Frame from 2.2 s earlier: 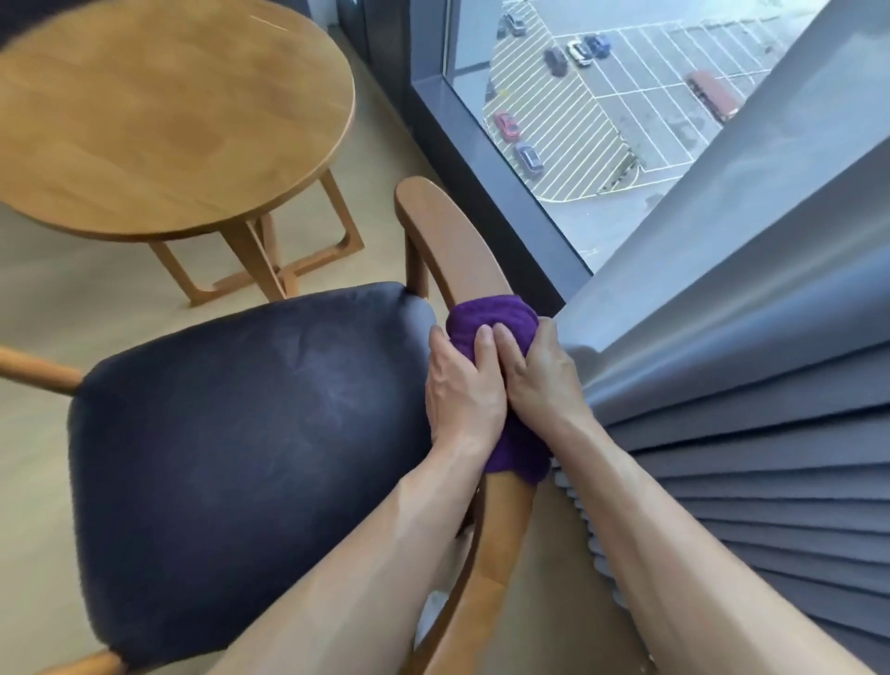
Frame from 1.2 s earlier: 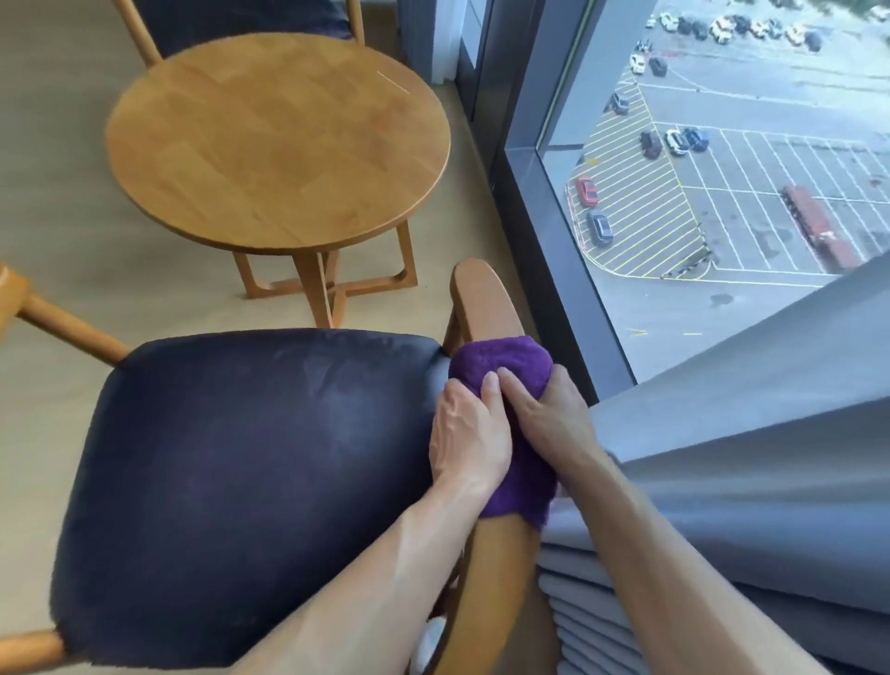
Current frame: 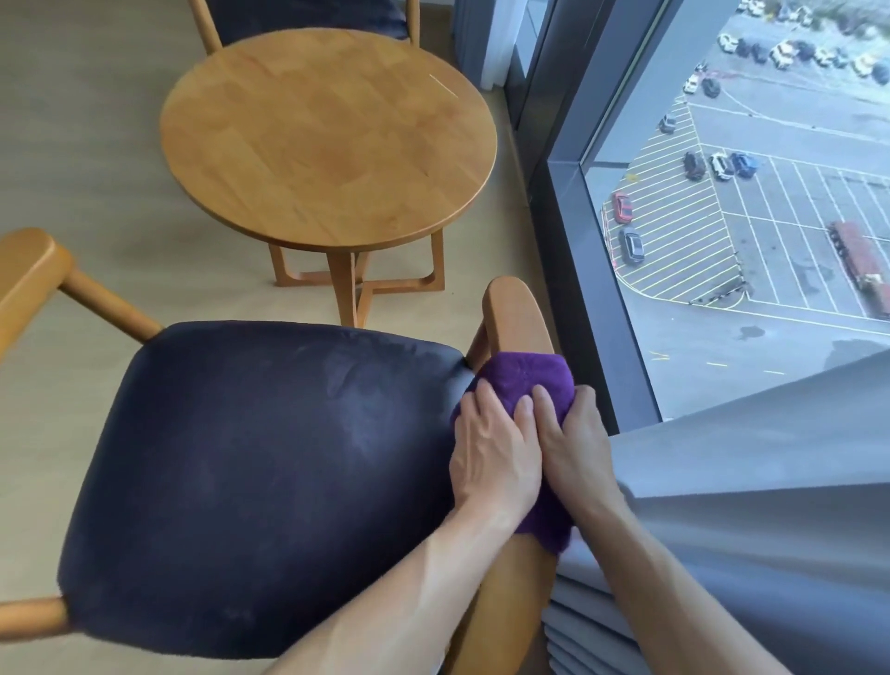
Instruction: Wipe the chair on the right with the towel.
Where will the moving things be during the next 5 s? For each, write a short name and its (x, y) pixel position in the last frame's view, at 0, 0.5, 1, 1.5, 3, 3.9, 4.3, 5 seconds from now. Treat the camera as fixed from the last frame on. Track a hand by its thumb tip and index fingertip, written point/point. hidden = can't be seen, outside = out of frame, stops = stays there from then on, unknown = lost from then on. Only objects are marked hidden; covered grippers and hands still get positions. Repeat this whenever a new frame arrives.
purple towel: (528, 418) (516, 314) (534, 411) (511, 585) outside outside (2, 313) outside
left hand: (521, 389)/(487, 371) (507, 259)/(504, 281) (528, 371)/(495, 374) (518, 564)/(484, 539) outside outside outside outside
right hand: (538, 386)/(552, 408) (520, 264)/(522, 293) (542, 379)/(551, 402) (534, 572)/(547, 573) outside outside (9, 279)/(48, 312) outside/(11, 331)

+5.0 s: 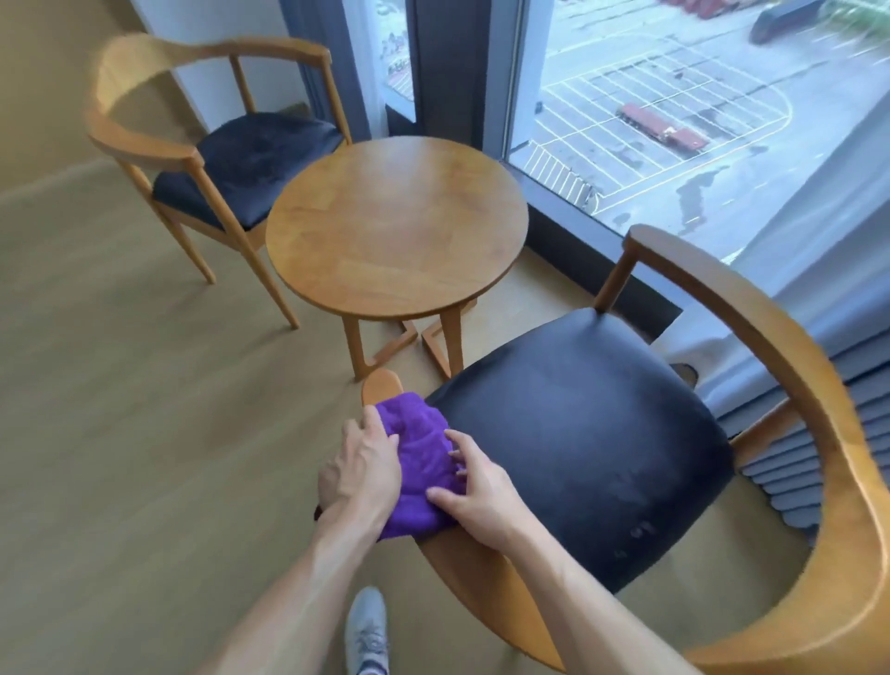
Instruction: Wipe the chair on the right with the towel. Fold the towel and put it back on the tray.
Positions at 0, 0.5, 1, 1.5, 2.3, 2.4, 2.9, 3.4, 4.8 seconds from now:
purple towel: (414, 466) (543, 207) (770, 75) outside (814, 94) (804, 115) (752, 212) (636, 347) (589, 413)
left hand: (394, 426)/(374, 422) (593, 181)/(595, 152) outside outside (751, 3)/outside (727, 28)/outside (720, 125)/(675, 108) (559, 339)/(553, 320) (553, 356)/(556, 336)
right hand: (426, 491)/(441, 430) (597, 255)/(611, 176) (844, 66)/(885, 36) outside outside outside outside (699, 421)/(705, 406) (656, 428)/(680, 412)

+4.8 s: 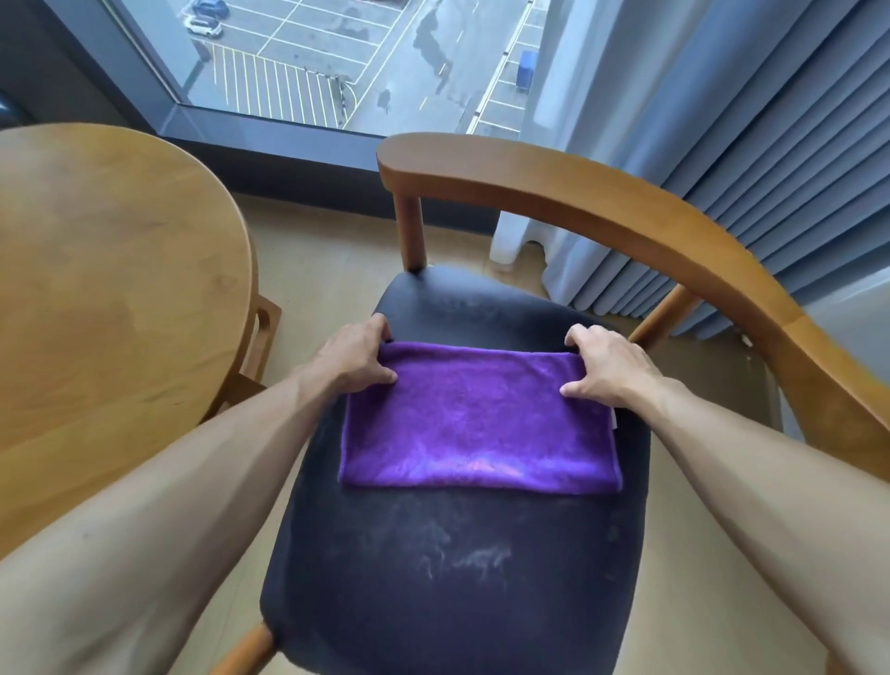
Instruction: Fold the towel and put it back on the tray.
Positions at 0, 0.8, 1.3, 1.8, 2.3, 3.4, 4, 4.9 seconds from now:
purple towel: (480, 419) (482, 415) (482, 416) (549, 431) (545, 413) (509, 462) (490, 440) hidden
left hand: (395, 375)/(384, 343) (379, 359)/(371, 367) (375, 355)/(371, 358) (599, 359)/(586, 367) (520, 413)/(493, 435) (478, 434)/(476, 431) (482, 410)/(453, 419) unknown
right hand: (559, 388)/(569, 348) (424, 506)/(424, 474) (379, 454)/(369, 449) (600, 483)/(598, 485) (575, 424)/(599, 461) (558, 472)/(557, 438) (518, 436)/(536, 452) unknown

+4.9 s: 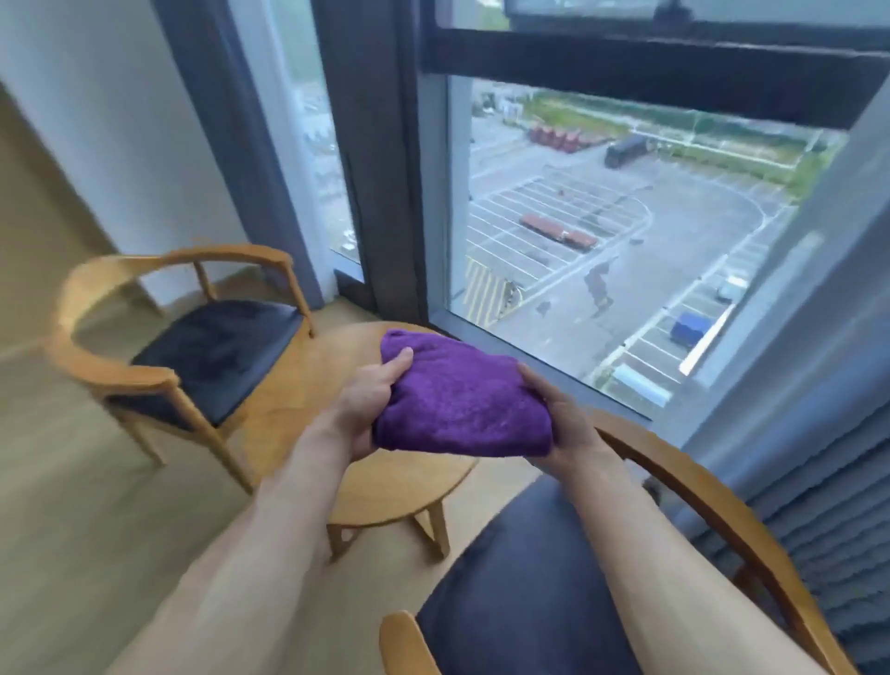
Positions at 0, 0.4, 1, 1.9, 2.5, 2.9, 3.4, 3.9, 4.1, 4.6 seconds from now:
purple towel: (459, 398) outside hidden hidden hidden hidden hidden hidden hidden hidden
left hand: (412, 353)/(433, 368) outside unknown
right hand: (503, 373)/(488, 373) outside unknown

